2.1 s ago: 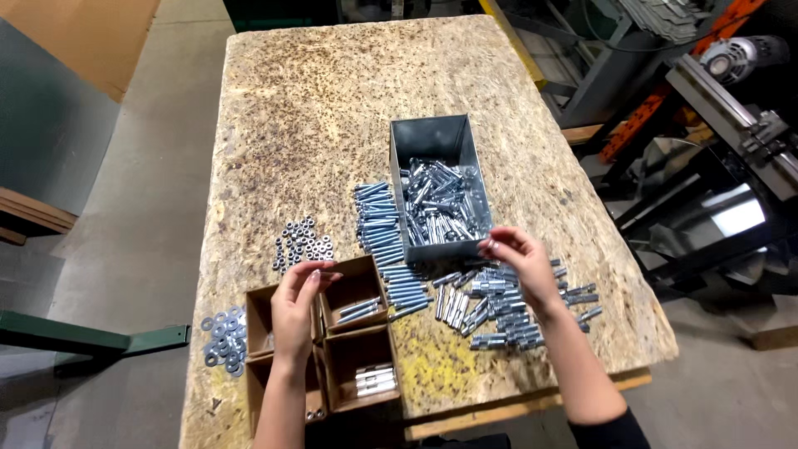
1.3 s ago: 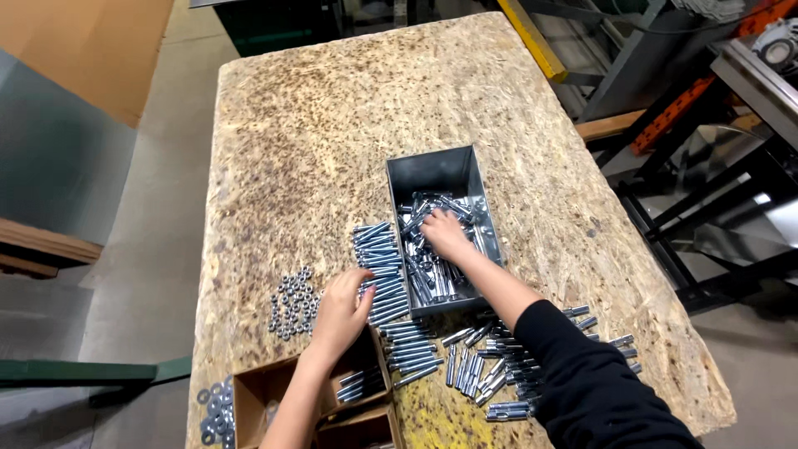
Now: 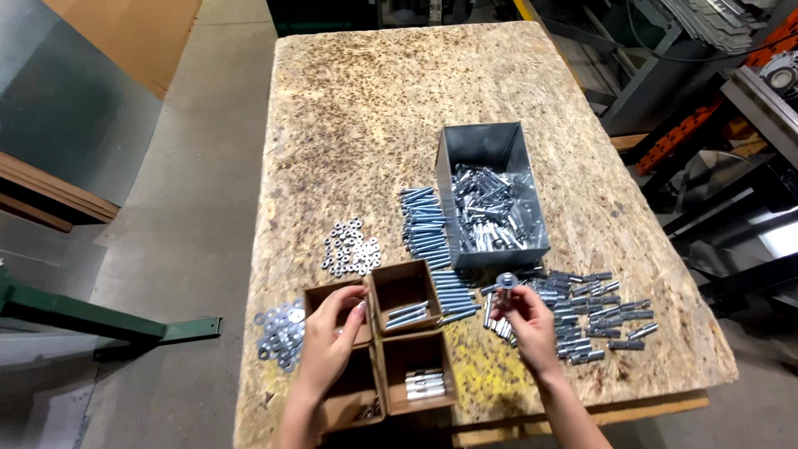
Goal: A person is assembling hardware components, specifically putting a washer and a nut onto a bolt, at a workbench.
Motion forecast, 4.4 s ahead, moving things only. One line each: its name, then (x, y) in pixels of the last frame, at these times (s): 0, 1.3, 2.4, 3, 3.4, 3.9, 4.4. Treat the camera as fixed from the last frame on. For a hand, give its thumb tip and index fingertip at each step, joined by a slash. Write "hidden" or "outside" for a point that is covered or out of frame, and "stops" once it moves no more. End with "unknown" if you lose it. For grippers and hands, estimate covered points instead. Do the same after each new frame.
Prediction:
steel anchor bolt: (505, 293) (388, 361) (394, 345) (388, 346) (397, 341) (393, 308) (380, 300)
flat steel washer: (506, 281) (381, 358) hidden hidden hidden hidden hidden
left hand: (361, 307)/(366, 290) (366, 354)/(366, 365) (379, 348)/(384, 339) (376, 337)/(368, 335) (386, 328)/(374, 334) (384, 296)/(366, 300) (372, 282)/(357, 299)
right hand: (503, 302)/(500, 291) (402, 367)/(388, 360) (402, 351)/(388, 349) (395, 347)/(379, 349) (400, 341)/(386, 342) (396, 309)/(383, 308) (383, 303)/(371, 300)

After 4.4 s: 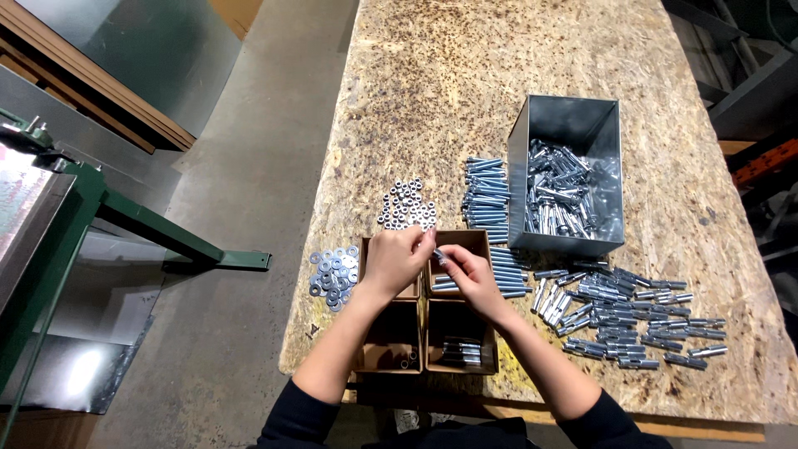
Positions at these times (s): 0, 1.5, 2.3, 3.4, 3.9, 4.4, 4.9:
steel anchor bolt: (440, 256) (448, 278) (438, 286) (475, 275) (511, 275) (536, 279) (501, 263)
metal anchor sleeve: hidden hidden hidden hidden (450, 264) (456, 298) (460, 324)
left hand: (437, 236)/(417, 251) (399, 344)/(397, 336) (436, 288)/(440, 273) (470, 280)/(474, 263) (446, 268)/(448, 256) (468, 320)/(480, 317) (425, 291)/(436, 286)
right hand: (443, 259)/(431, 255) (452, 284)/(438, 277) (442, 286)/(428, 279) (484, 280)/(469, 267) (518, 287)/(507, 275) (544, 287)/(531, 276) (505, 272)/(499, 259)

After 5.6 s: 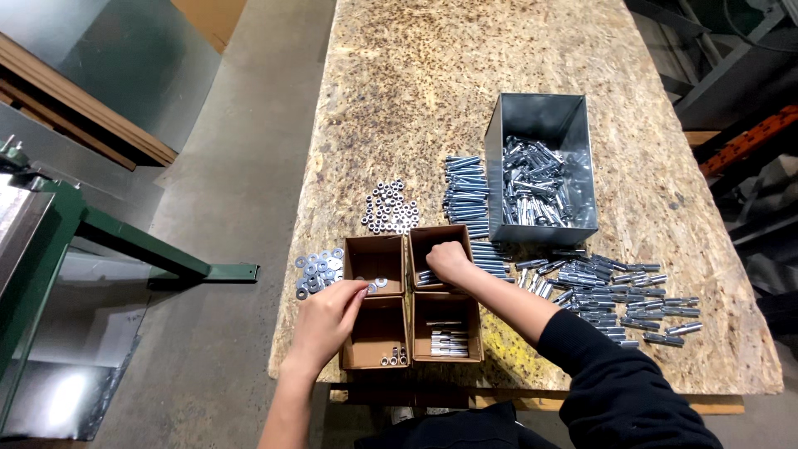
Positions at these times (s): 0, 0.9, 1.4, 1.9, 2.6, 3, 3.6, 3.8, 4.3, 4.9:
steel anchor bolt: hidden hidden hidden (555, 192) (549, 257) (499, 253) (423, 280) (425, 278) (432, 283) (435, 289)
flat steel washer: hidden hidden hidden hidden (564, 258) (505, 244) (444, 266) (423, 274) (429, 279) (432, 285)
steel hex nut: hidden hidden hidden hidden (569, 258) (506, 242) (443, 264) (422, 271) (427, 276) (430, 284)
left hand: (363, 294)/(369, 287) (459, 223)/(458, 223) (466, 205)/(467, 208) (473, 214)/(478, 213) (520, 267)/(523, 260) (462, 275)/(462, 270) (420, 272)/(399, 288) (416, 273)/(411, 270) (421, 285)/(422, 271) (426, 282)/(420, 274)
right hand: (438, 262)/(438, 266) (562, 194)/(559, 185) (553, 192)/(548, 189) (559, 199)/(562, 199) (545, 259)/(549, 247) (488, 254)/(471, 260) (420, 291)/(414, 299) (427, 279)/(421, 295) (433, 285)/(423, 298) (437, 289)/(426, 302)

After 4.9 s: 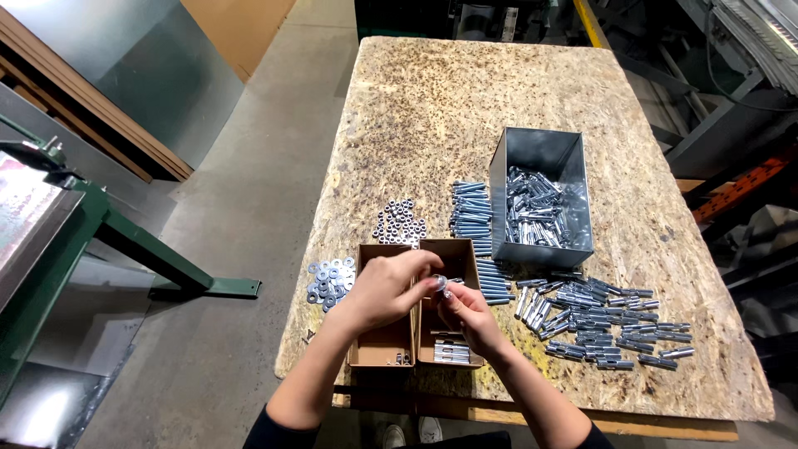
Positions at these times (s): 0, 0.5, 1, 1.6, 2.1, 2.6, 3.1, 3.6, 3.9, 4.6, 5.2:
steel anchor bolt: (443, 288) (447, 287) (447, 288) (457, 285) (451, 286) (477, 287) (476, 290) (448, 302) (419, 294) (462, 273) (446, 275)
metal anchor sleeve: hidden hidden hidden hidden hidden hidden hidden hidden hidden (463, 274) (441, 273)
flat steel washer: (440, 284) (445, 283) (444, 283) (456, 282) (446, 281) (474, 281) (472, 284) (443, 297) (414, 291) hidden hidden
steel hex nut: (439, 283) (444, 281) (442, 281) (452, 279) (415, 277) (380, 274) hidden hidden hidden hidden hidden
left hand: (437, 276)/(431, 271) (441, 287)/(440, 277) (443, 283)/(444, 266) (451, 284)/(453, 271) (447, 265)/(428, 273) (387, 280)/(386, 274) (391, 343)/(391, 338) (400, 336)/(399, 329) (420, 304)/(426, 278) (385, 289)/(386, 286) (439, 282)/(438, 271)
right hand: (444, 291)/(433, 303) (447, 293)/(432, 297) (448, 292)/(432, 297) (455, 291)/(438, 295) (452, 290)/(438, 295) (480, 291)/(465, 296) (478, 292)/(464, 296) (449, 300)/(436, 302) (418, 294)/(407, 299) (464, 283)/(454, 267) (445, 290)/(439, 268)

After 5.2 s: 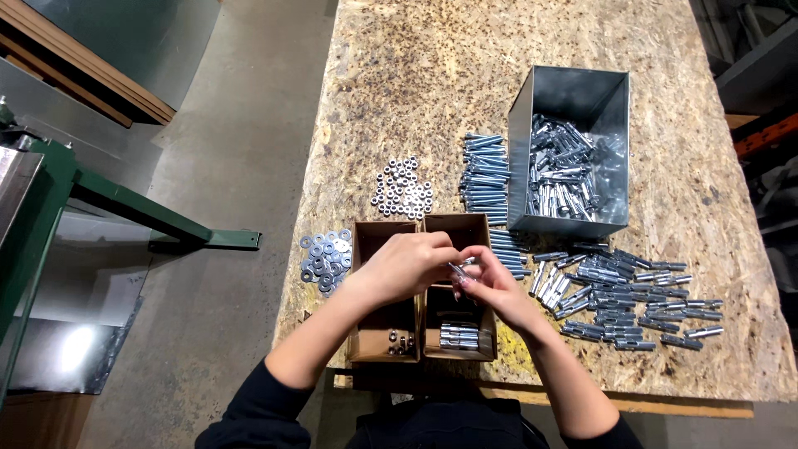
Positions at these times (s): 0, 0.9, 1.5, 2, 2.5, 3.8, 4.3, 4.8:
steel anchor bolt: (461, 268) (535, 294) (515, 289) hidden hidden hidden hidden hidden
metal anchor sleeve: (456, 268) (472, 308) (482, 331) hidden hidden hidden hidden hidden
left hand: (454, 280)/(452, 265) (454, 295)/(452, 295) (444, 280)/(442, 276) (380, 283)/(383, 281) (372, 289)/(377, 287) (398, 313)/(402, 311) (504, 254)/(500, 254) (537, 201)/(529, 203)
right hand: (460, 284)/(452, 256) (542, 306)/(531, 290) (522, 302)/(514, 285) (450, 241)/(444, 240) (462, 276)/(469, 273) (480, 319)/(471, 308) (605, 207)/(603, 197) (568, 175)/(566, 169)

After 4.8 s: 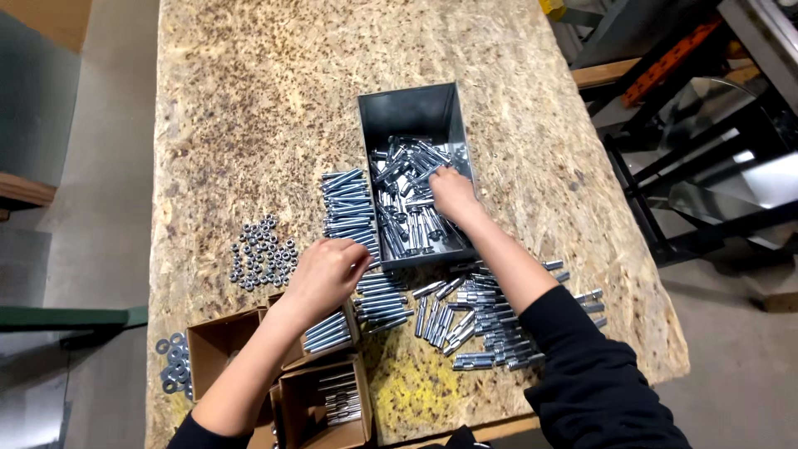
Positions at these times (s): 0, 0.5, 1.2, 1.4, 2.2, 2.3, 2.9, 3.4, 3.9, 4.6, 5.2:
steel anchor bolt with sleeve, washer and nut: hidden (423, 204) (427, 237) (409, 294) (306, 413) (302, 411) outside outside (269, 448) (273, 448) (268, 444)
left hand: (369, 265)/(363, 268) (368, 264)/(360, 270) (375, 290)/(378, 261) (394, 319)/(393, 280) outside/(285, 438) outside/(246, 441) outside outside/(244, 447) outside/(243, 447) outside outside/(231, 444)
right hand: (436, 195)/(434, 188) (439, 197)/(443, 190) (440, 243)/(438, 227) (424, 286)/(417, 269) (302, 415)/(288, 398) (297, 422)/(282, 407) outside (283, 438)/(269, 443) (288, 433)/(275, 438) (293, 435)/(278, 436) (287, 427)/(273, 427)

